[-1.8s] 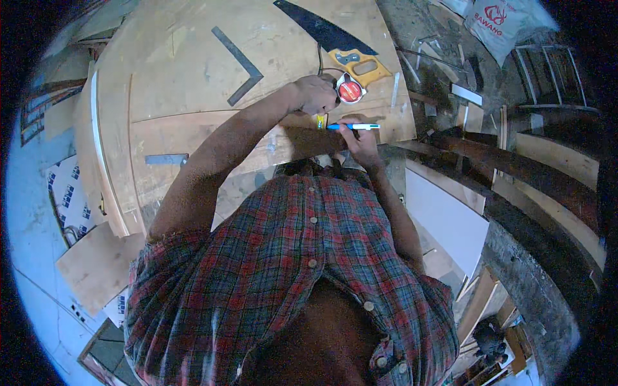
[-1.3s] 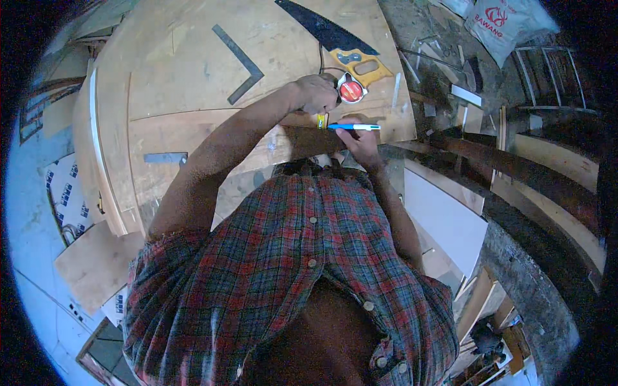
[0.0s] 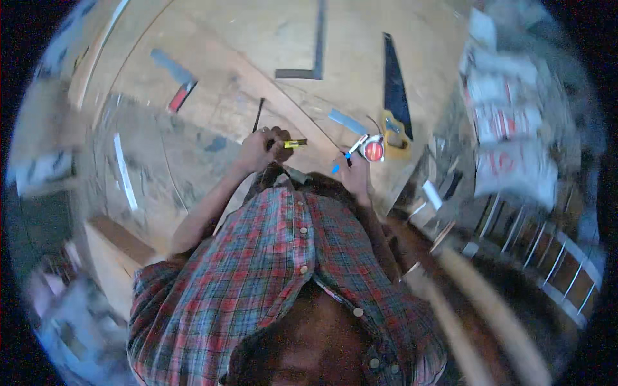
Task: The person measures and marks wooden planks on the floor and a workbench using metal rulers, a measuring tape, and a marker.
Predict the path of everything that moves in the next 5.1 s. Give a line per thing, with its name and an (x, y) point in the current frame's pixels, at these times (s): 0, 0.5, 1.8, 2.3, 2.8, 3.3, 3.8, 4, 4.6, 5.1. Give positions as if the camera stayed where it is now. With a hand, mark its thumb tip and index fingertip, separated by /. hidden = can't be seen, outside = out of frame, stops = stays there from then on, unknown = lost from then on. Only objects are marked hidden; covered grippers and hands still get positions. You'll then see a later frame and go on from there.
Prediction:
blue and white marker: (348, 154) (307, 182) (331, 161) (334, 141) (335, 140) (339, 134) (340, 169) (340, 162) (341, 157) (341, 156)
blue and yellow tape measure: (287, 144) (294, 207) (339, 169) (339, 146) (343, 147) (332, 155) (332, 152) (332, 152) (325, 146) (326, 144)
left hand: (278, 142)/(278, 140) (282, 189)/(289, 185) (322, 168)/(324, 165) (311, 156)/(306, 161) (308, 154)/(298, 144) (306, 156)/(307, 138) (311, 159)/(304, 150) (314, 160)/(304, 154) (310, 157)/(305, 151) (309, 157)/(305, 152)
right hand: (339, 153)/(339, 149) (308, 195)/(304, 177) (348, 174)/(327, 156) (348, 151)/(331, 137) (348, 149)/(331, 134) (326, 149)/(327, 138) (323, 170)/(318, 160) (322, 163)/(320, 154) stops

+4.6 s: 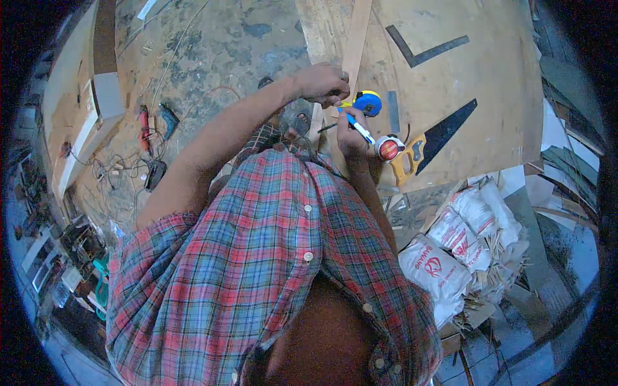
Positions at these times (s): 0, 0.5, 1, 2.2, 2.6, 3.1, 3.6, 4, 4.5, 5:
blue and white marker: (357, 126) (358, 126) (357, 126) (397, 71) (399, 67) (414, 119) (385, 153) (357, 131) (354, 138) (353, 140)
blue and yellow tape measure: (367, 103) (368, 103) (368, 103) (419, 107) stops
dark metal L-shaped square: (420, 59) (420, 59) (420, 59) (420, 59) (434, 56) (390, 79) (347, 97) (345, 101) (344, 104) (343, 109)
left hand: (338, 100)/(339, 92) (337, 99)/(337, 93) (336, 99)/(336, 92) (330, 63)/(335, 62) (280, 102)/(282, 101) (329, 79)/(334, 57) (352, 75)/(353, 71) (352, 76)/(343, 67) (349, 86)/(357, 60) (346, 92)/(358, 67)
right hand: (341, 111)/(344, 108) (341, 111)/(345, 107) (341, 110)/(346, 107) (393, 60)/(400, 47) (400, 56)/(402, 48) (395, 99)/(410, 93) (377, 133)/(395, 128) (351, 126)/(361, 106) (349, 128)/(349, 114) (345, 136)/(347, 119)

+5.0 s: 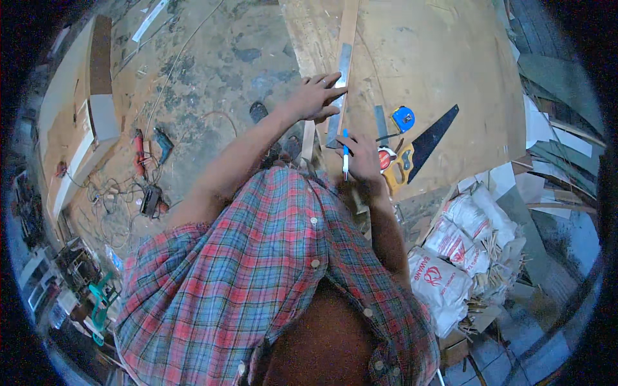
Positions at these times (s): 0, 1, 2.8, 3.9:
blue and white marker: (346, 154) (347, 152) (348, 153) (354, 129)
dark metal L-shaped square: (334, 125) (336, 124) (335, 123) (340, 104)
right hand: (338, 151)/(339, 135) (340, 147)/(341, 131) (341, 148)/(341, 134) (337, 117)/(336, 117)

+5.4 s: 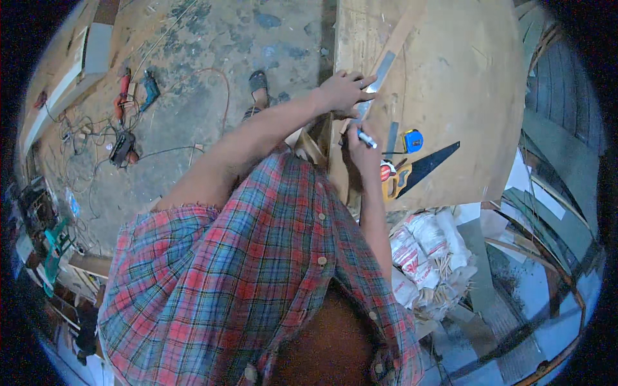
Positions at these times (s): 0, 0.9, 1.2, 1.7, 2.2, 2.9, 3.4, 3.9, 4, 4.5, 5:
blue and white marker: (365, 138) (358, 154) (354, 151) (366, 116) (362, 86) outside hidden hidden hidden hidden hidden
dark metal L-shaped square: (365, 106) (356, 120) (368, 116) (402, 126) (402, 126) (402, 126) (402, 126) (402, 126) hidden hidden hidden
long thin wooden strip: (398, 39) (398, 39) (398, 39) (402, 38) outside hidden hidden hidden hidden hidden hidden
left hand: (352, 114)/(375, 95) (356, 112)/(376, 92) (346, 94)/(356, 74) (214, 79)/(214, 76) (191, 28)/(193, 32) unknown
right hand: (351, 127)/(352, 129) (345, 139)/(360, 134) (343, 135)/(362, 129) (363, 110)/(382, 103) (356, 71)/(378, 78) outside unknown

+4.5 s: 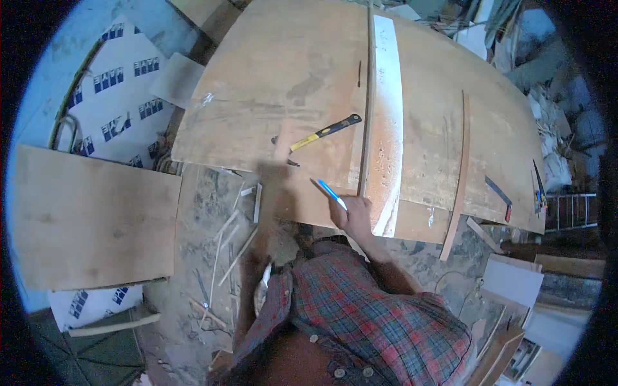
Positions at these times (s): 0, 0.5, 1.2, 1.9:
blue and white marker: (332, 194) (316, 126) (434, 219) (475, 190)
long thin wooden strip: (273, 198) (229, 120) stops
long thin wooden strip: (463, 176) (463, 176) (463, 176) (481, 142)
claw hammer with yellow and black handle: (320, 134) (317, 137) (319, 136) (271, 107)
left hand: (270, 255)/(259, 252) (228, 140)/(221, 130) (303, 155)/(304, 138) (269, 126)/(264, 118)
right hand: (340, 205)/(339, 198) (312, 137)/(317, 137) (431, 228)/(438, 228) (474, 199)/(479, 198)

